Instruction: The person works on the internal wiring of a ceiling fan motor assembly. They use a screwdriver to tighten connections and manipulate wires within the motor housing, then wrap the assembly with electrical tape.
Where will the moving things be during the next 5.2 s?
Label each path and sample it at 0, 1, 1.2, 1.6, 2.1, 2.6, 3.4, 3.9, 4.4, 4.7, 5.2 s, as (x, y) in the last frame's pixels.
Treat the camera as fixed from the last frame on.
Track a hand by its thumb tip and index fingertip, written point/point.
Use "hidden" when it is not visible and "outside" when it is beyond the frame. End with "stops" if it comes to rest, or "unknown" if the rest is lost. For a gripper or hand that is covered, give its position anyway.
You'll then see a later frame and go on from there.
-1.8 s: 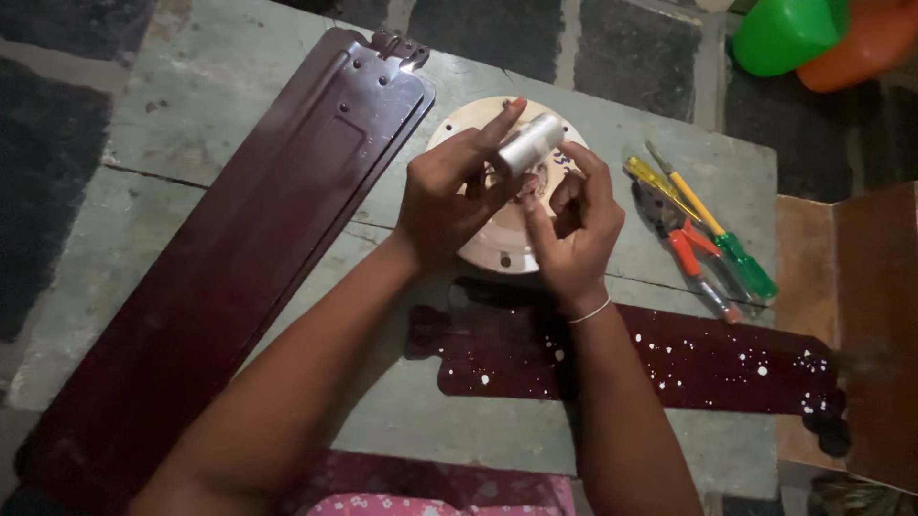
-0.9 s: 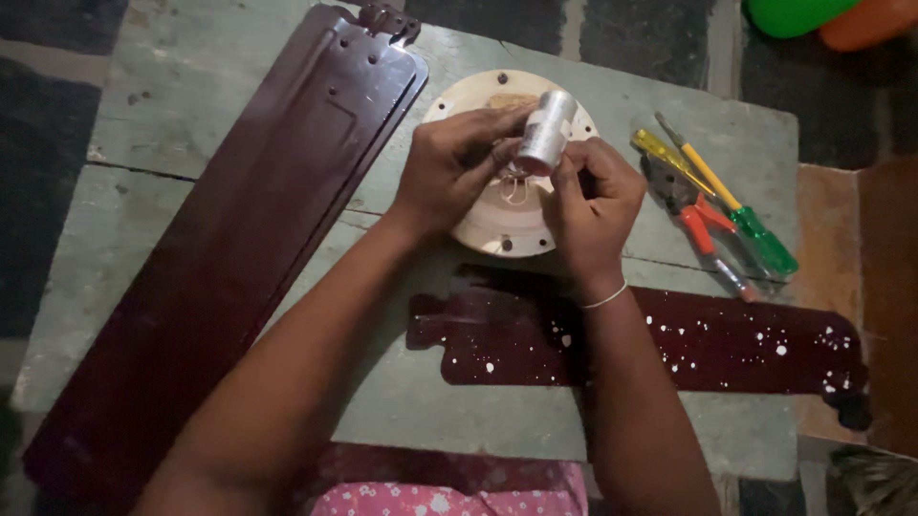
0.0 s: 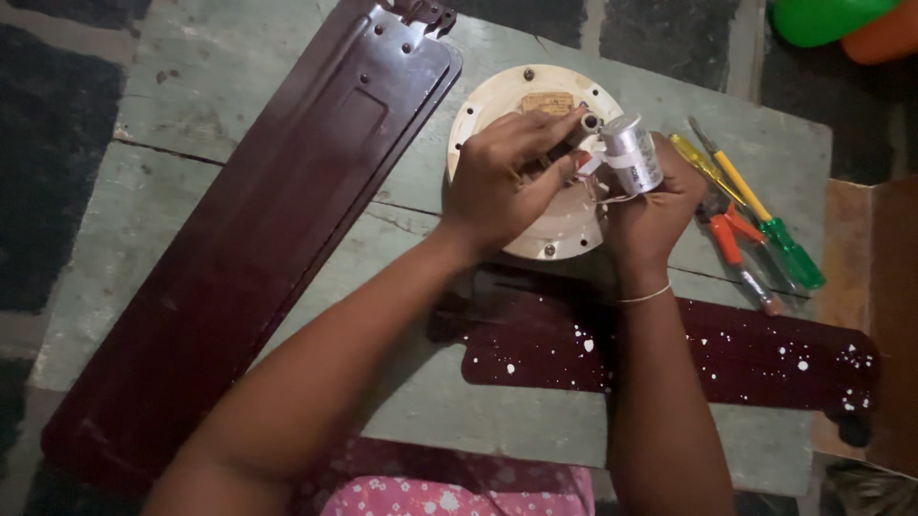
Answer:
silver cylindrical capacitor: (633, 155) (627, 168) (635, 168) (634, 164) (635, 164) (631, 167) (630, 157) (625, 163) (637, 153) (640, 140) (655, 142)
left hand: (574, 160)/(585, 113) (556, 145)/(577, 112) (555, 146)/(579, 118) (556, 148)/(579, 119) (554, 173)/(583, 114) (558, 165)/(585, 101) (561, 163)/(582, 116) (558, 176)/(576, 163) (560, 156)/(562, 122) (562, 163)/(577, 124) (555, 164)/(567, 129)
right hand: (603, 154)/(608, 149) (583, 173)/(591, 154) (588, 170)/(599, 152) (588, 165)/(599, 149) (592, 168)/(602, 153) (588, 174)/(596, 162) (596, 173)/(599, 161) (593, 185)/(607, 179) (595, 176)/(608, 185) (609, 173)/(616, 165) (625, 177)/(619, 187)

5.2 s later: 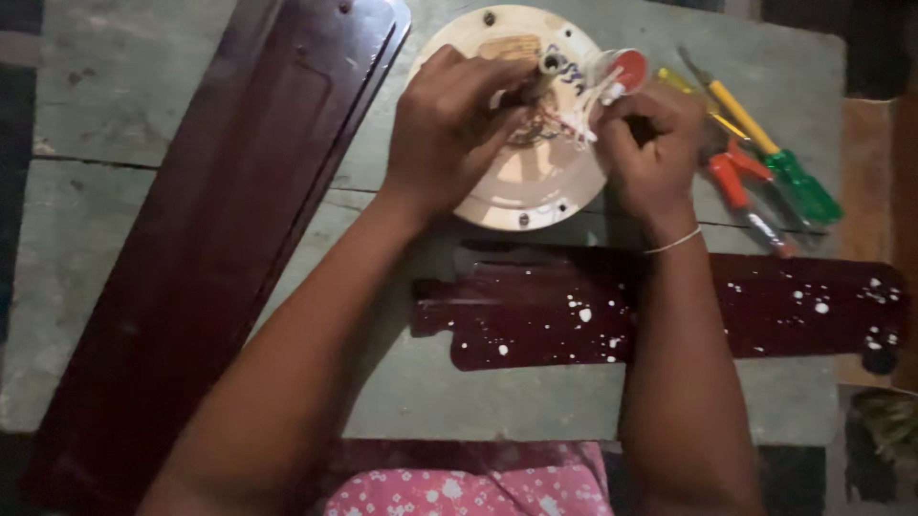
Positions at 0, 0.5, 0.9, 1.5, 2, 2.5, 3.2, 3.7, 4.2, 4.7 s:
cream round ceiling fan motor: (509, 120) (524, 120) (533, 125) (534, 126) (543, 134) (548, 132) (543, 135) stops
silver cylindrical capacitor: (618, 72) (619, 52) stops
translucent yellow screwdriver: (678, 83) (678, 83) (735, 99) (690, 197) (675, 194) (650, 192) (747, 184) (665, 183) (748, 145) (772, 174)
right hand: (609, 116)/(605, 128) (734, 104)/(741, 93) (691, 114)/(706, 92) (588, 169)/(617, 159) (581, 160)/(614, 165) (585, 156)/(611, 170) (643, 135)/(653, 162) (600, 137)/(602, 170) (631, 96)/(641, 133) (658, 111)/(664, 146)

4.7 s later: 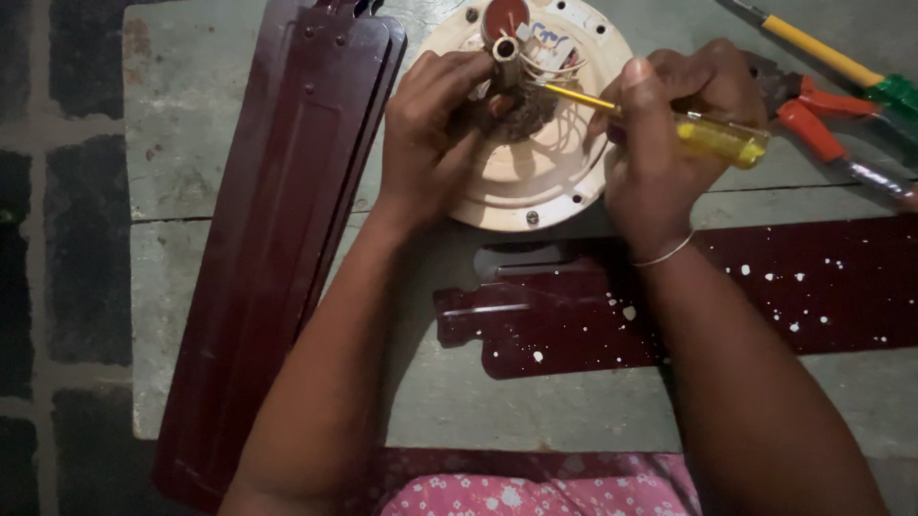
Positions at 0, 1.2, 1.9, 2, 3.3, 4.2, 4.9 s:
cream round ceiling fan motor: (522, 115) (515, 109) (523, 109) (523, 108) (527, 106) (501, 79) (514, 82)
translucent yellow screwdriver: (671, 125) (834, 8) outside outside (676, 84) (732, 96) (890, 281)
left hand: (506, 102)/(505, 61) (493, 103)/(492, 61) (504, 103)/(499, 56) (505, 102)/(498, 58) (516, 99)/(503, 54) (520, 108)/(507, 72) (527, 129)/(530, 94)
right hand: (644, 57)/(662, 97) outside outside outside (654, 66)/(646, 25) (668, 102)/(719, 59) (894, 247)/(855, 243)

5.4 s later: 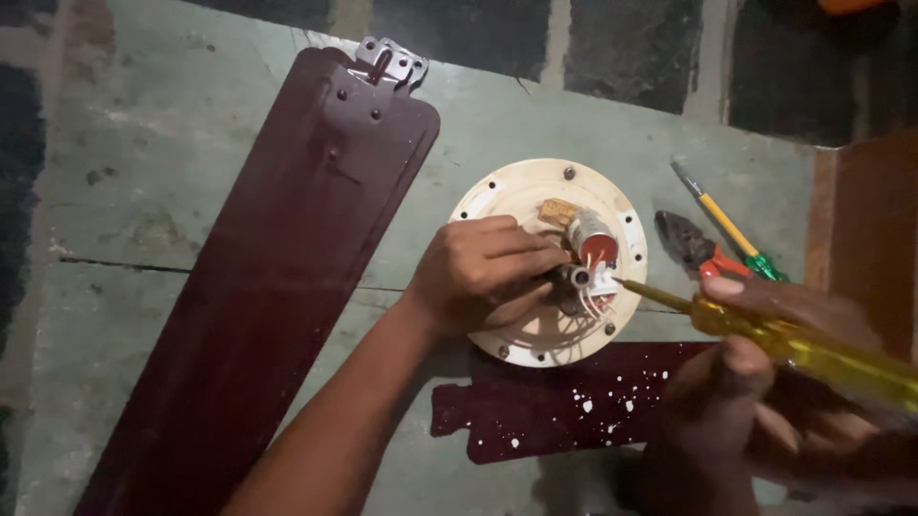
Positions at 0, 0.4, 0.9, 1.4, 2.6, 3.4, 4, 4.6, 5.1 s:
cream round ceiling fan motor: (548, 262) (549, 251) (546, 254) (542, 250) (539, 246) (536, 247) (539, 248) (537, 244) (528, 239)
translucent yellow screwdriver: (782, 341) (751, 281) (706, 277) (664, 242) (705, 244) (693, 260) (686, 240) (685, 254) (671, 227)
left hand: (550, 282)/(565, 256) (561, 274)/(571, 244) (556, 277)/(568, 245) (554, 274)/(569, 243) (558, 265)/(569, 234) stops
right hand: (757, 349)/(777, 309) (726, 303)/(766, 266) (691, 290)/(749, 256) (632, 255)/(694, 221) (686, 249)/(699, 229) (682, 272)/(718, 234) (641, 256)/(699, 219) (624, 239)/(703, 210) (660, 242)/(691, 218)

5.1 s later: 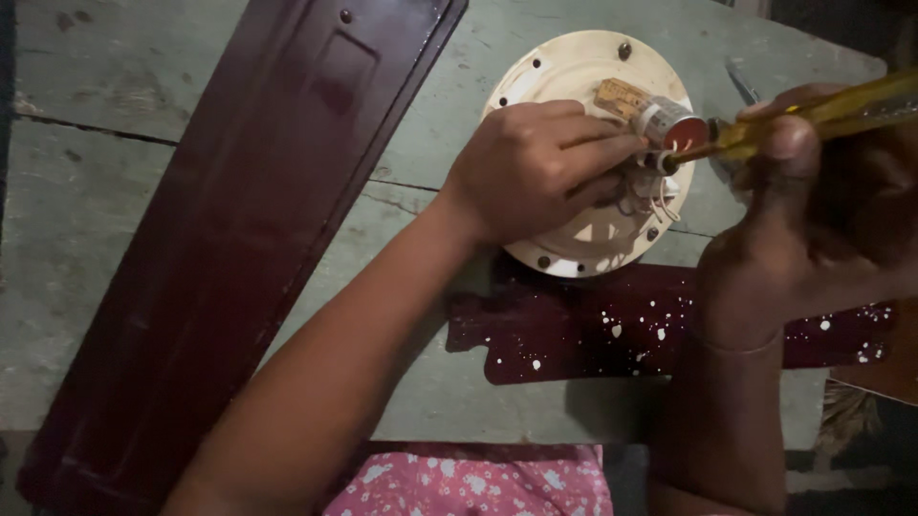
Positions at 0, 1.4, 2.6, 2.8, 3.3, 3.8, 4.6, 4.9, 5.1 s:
cream round ceiling fan motor: (588, 153) (602, 166) (605, 163) (605, 161) (607, 164) (615, 146) (623, 169) (631, 166) (631, 168)
translucent yellow screwdriver: (796, 122) (839, 161) (777, 120) (782, 127) (909, 175) (772, 266) (790, 248) (776, 244) (767, 260)
left hand: (619, 185)/(638, 141) (617, 187)/(650, 146) (620, 179)/(652, 132) (624, 177)/(652, 134) (614, 160)/(645, 120) (616, 144)/(638, 89) (622, 171)/(639, 130) (621, 165)/(642, 124) (624, 165)/(647, 124)
right hand: (777, 142)/(826, 110) (785, 165)/(862, 141) (753, 147)/(846, 103) (751, 150)/(847, 90) (917, 181)/outside (767, 272)/(833, 317) (803, 255)/(866, 277) (786, 249)/(847, 276) (762, 260)/(819, 293)

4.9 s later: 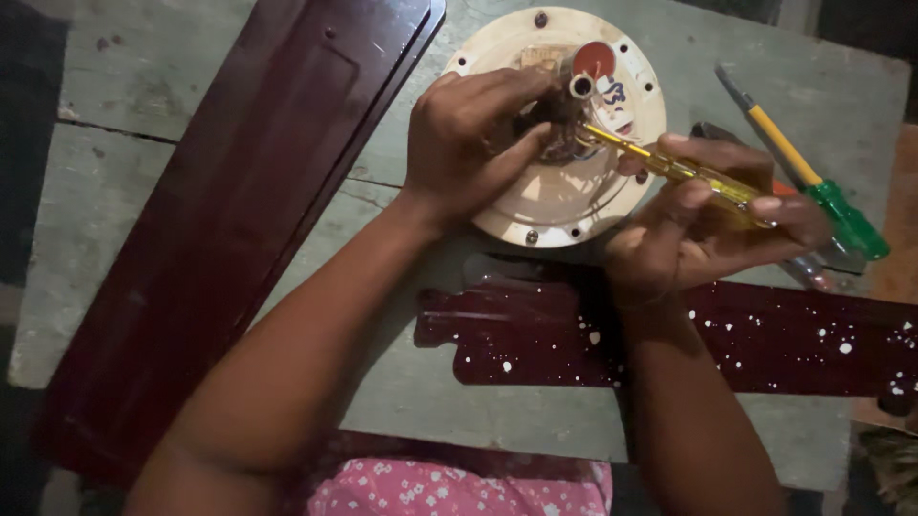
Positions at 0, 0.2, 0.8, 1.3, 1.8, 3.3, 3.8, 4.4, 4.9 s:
translucent yellow screwdriver: (686, 173) (677, 190) (609, 164) (667, 129) (672, 165) (684, 124) (692, 135) (710, 139) (702, 139)
left hand: (548, 131)/(551, 87) (550, 131)/(555, 85) (536, 113)/(537, 63) (553, 119)/(549, 73) (548, 119)/(550, 92) (559, 129)/(560, 98) (561, 124)/(562, 98) (551, 138)/(570, 116) (560, 132)/(566, 121)
right hand: (694, 176)/(761, 195) (675, 191)/(732, 213) (607, 165)/(648, 191) (701, 117)/(754, 103) (689, 168)/(734, 188) (719, 111)/(752, 121) (731, 130)/(769, 135) (760, 133)/(779, 133) (755, 125)/(774, 125)

